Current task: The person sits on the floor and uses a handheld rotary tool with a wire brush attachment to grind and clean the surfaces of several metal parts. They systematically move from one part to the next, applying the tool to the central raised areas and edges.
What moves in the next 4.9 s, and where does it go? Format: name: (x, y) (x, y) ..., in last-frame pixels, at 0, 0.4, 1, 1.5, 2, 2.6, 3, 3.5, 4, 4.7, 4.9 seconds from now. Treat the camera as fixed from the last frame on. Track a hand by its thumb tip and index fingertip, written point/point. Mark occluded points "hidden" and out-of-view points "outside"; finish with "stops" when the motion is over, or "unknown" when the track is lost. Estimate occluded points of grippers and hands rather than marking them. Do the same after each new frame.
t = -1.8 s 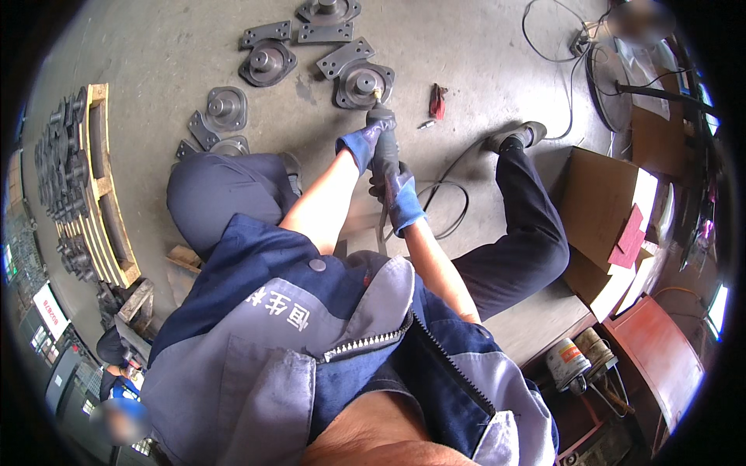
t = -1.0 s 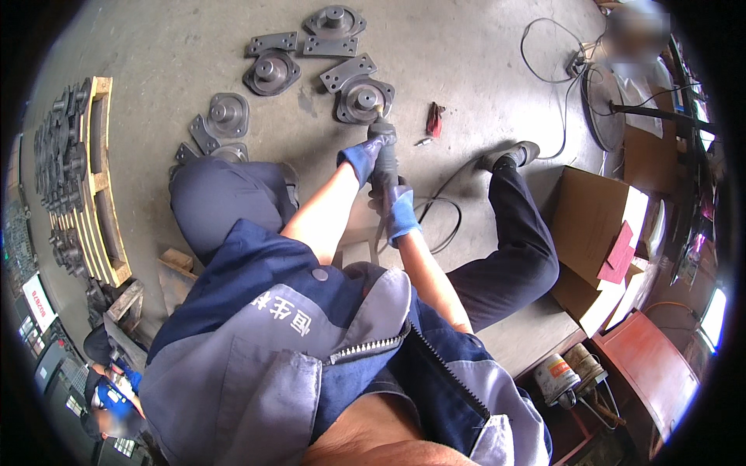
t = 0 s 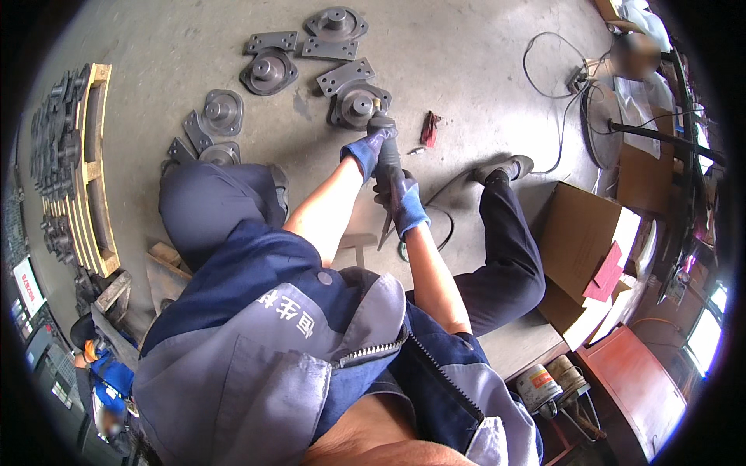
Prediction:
gray rotary grinder with wire brush: (387, 157) (387, 168) (395, 152) (402, 140) (410, 157) (401, 164) (401, 161) (406, 162) (406, 165) (400, 166) (396, 168)
left hand: (392, 128)/(397, 139) (391, 141)/(396, 157) (392, 126)/(400, 139) (398, 113)/(403, 129) (412, 133)/(417, 145) (400, 141)/(407, 154) (399, 139)/(407, 149) (409, 138)/(409, 142) (413, 145)/(417, 153) (408, 154)/(412, 161) (407, 157)/(408, 163)
right hand: (393, 163)/(382, 175) (394, 180)/(382, 190) (402, 164)/(395, 171) (416, 150)/(405, 157) (422, 176)/(414, 177) (406, 188)/(401, 187) (414, 187)/(394, 183) (407, 191)/(399, 183) (404, 198)/(399, 190) (391, 192)/(388, 192) (385, 192)/(386, 193)

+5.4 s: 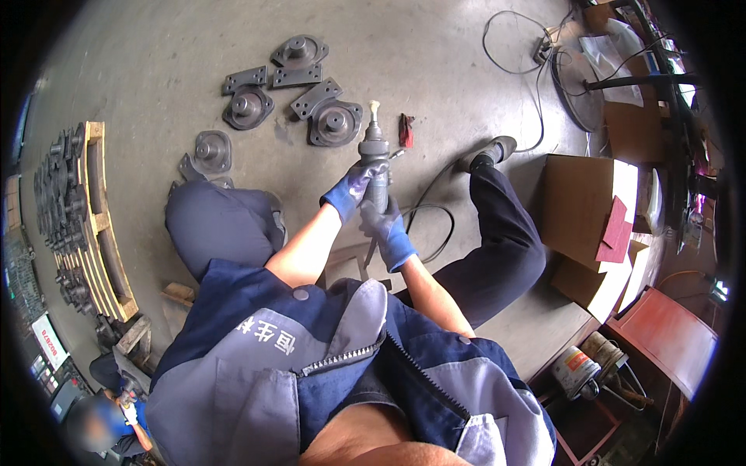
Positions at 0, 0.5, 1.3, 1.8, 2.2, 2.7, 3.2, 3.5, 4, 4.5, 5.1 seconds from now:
gray rotary grinder with wire brush: (375, 171) (374, 170) (373, 170) (392, 161) (407, 174) (386, 179) (395, 191) (390, 191) (358, 173) (354, 170) (365, 174)
small silver worn brush bit: (397, 154) (397, 154) (397, 154) (397, 154) (397, 154) (397, 154) (397, 154) (397, 154) (397, 154) (404, 160) (416, 110)
left hand: (383, 165)/(386, 163) (384, 166)/(387, 163) (387, 168)/(382, 162) (383, 181)/(368, 137) (397, 193)/(387, 155) (398, 194)/(395, 174) (406, 208)/(408, 191) (398, 205)/(404, 190) (370, 172)/(376, 167) (365, 171)/(367, 171) (378, 186)/(375, 172)
right hand: (365, 202)/(371, 201) (363, 202)/(373, 198) (368, 210)/(362, 202) (462, 160)/(453, 143) (475, 168)/(464, 153) (465, 158)/(473, 148) (509, 122)/(523, 117) (469, 121)/(487, 114) (411, 163)/(414, 161) (400, 163)/(401, 166) (419, 128)/(420, 116)

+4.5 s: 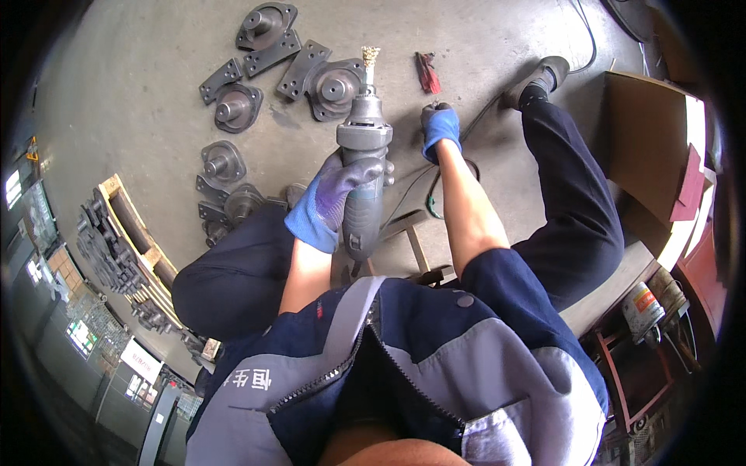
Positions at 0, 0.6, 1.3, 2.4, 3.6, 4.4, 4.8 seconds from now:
gray rotary grinder with wire brush: (364, 161) (375, 172) (377, 170) (389, 177) (398, 155) (368, 189) (364, 212)
small silver worn brush bit: (435, 105) (416, 69) (419, 65) (443, 86) (473, 94) (463, 85) (411, 77)
left hand: (376, 163)/(384, 152) (393, 189)/(390, 160) (403, 190)/(390, 158) (413, 200)/(403, 161) (415, 183)/(381, 147) (372, 224)/(400, 171) (331, 245)/(406, 204)
right hand: (431, 109)/(434, 110) (431, 90)/(428, 72) (414, 85)/(429, 88) (441, 98)/(449, 93) (463, 103)/(471, 100) (467, 99)/(466, 82) (427, 108)/(421, 65)

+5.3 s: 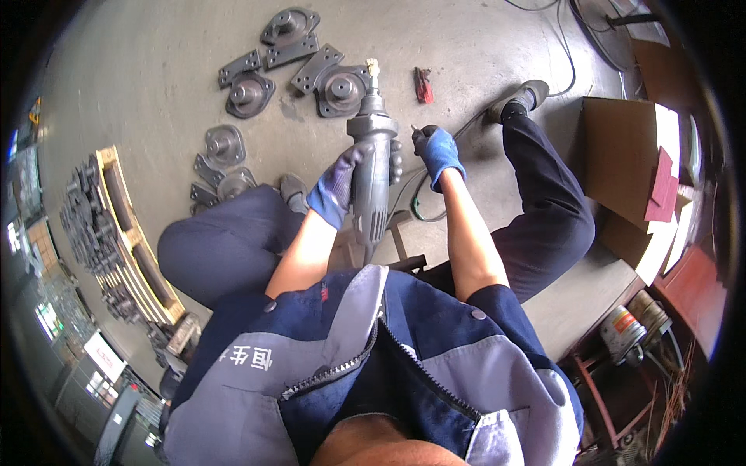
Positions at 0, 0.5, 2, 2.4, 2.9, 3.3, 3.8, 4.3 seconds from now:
gray rotary grinder with wire brush: (372, 157) (388, 165) (383, 187) (372, 166) (371, 155) (373, 149) (378, 149) (379, 143)
small silver worn brush bit: (416, 130) (434, 149) stops
left hand: (367, 146)/(399, 147) (386, 138)/(402, 144) (381, 156)/(391, 164) (368, 143)/(380, 149) (371, 129)/(382, 138) (373, 124)/(382, 135) (378, 118)/(384, 134) (377, 118)/(388, 133)
right hand: (418, 135)/(421, 132) (402, 169)/(388, 182) (343, 98)/(350, 88) (378, 152)/(390, 158) (381, 179)/(376, 179) (376, 169)/(377, 169) (407, 155)/(384, 164) (388, 160)/(384, 158)

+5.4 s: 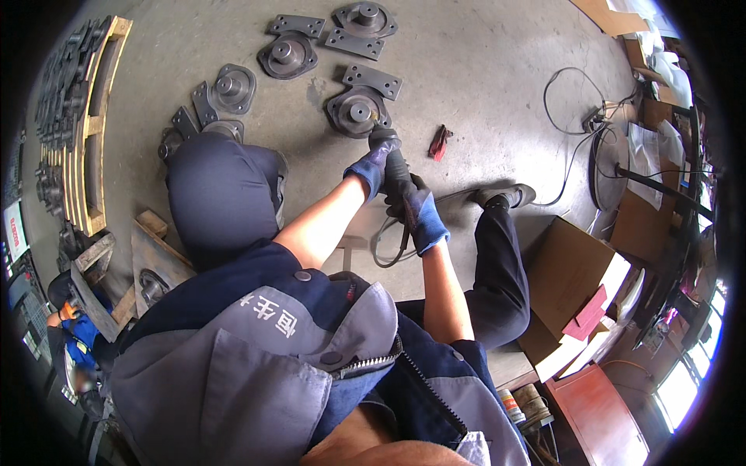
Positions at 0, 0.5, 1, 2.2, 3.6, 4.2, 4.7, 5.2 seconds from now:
gray rotary grinder with wire brush: (393, 165) (394, 164) (395, 159) (395, 171) (394, 175) (388, 177) (387, 177) (381, 179)
left hand: (396, 139)/(402, 156) (396, 137)/(402, 155) (394, 128)/(406, 149) (397, 144)/(408, 163) (403, 159)/(408, 168) (401, 164)/(398, 172) (399, 162)/(400, 171) (394, 165)/(390, 171)
right hand: (400, 179)/(396, 177) (398, 178)/(395, 176) (399, 169)/(396, 171) (401, 190)/(399, 182) (389, 197)/(388, 195) (387, 200)/(383, 195) (391, 198)/(383, 196) (388, 199)/(377, 195)

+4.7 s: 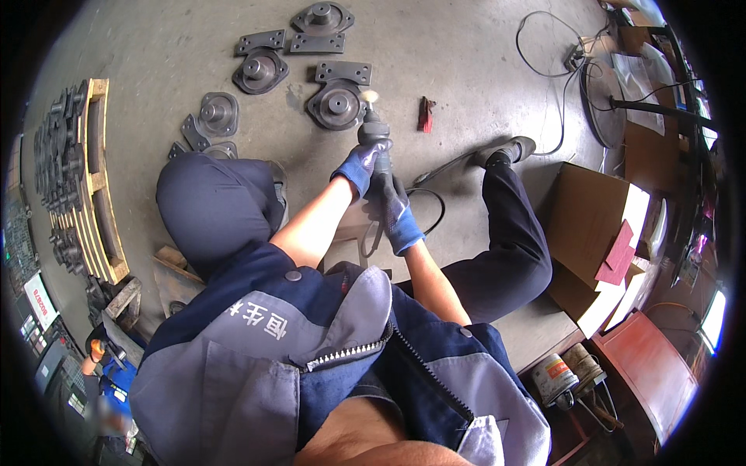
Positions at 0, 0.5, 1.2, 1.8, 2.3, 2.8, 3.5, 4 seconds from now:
gray rotary grinder with wire brush: (379, 158) (374, 162) (372, 163) (370, 162) (374, 164) (377, 160) (377, 161) (389, 187)
left hand: (387, 141)/(390, 150) (383, 146)/(382, 153) (381, 147)/(379, 153) (380, 145)/(378, 152) (381, 146)/(381, 153) (379, 140)/(388, 154) (383, 146)/(390, 153) (397, 172)/(401, 179)
right hand: (385, 177)/(379, 178) (383, 178)/(374, 178) (380, 177)/(369, 182) (375, 186)/(367, 181) (382, 178)/(374, 182) (385, 172)/(379, 175) (433, 156)/(423, 159) (362, 84)/(359, 68)

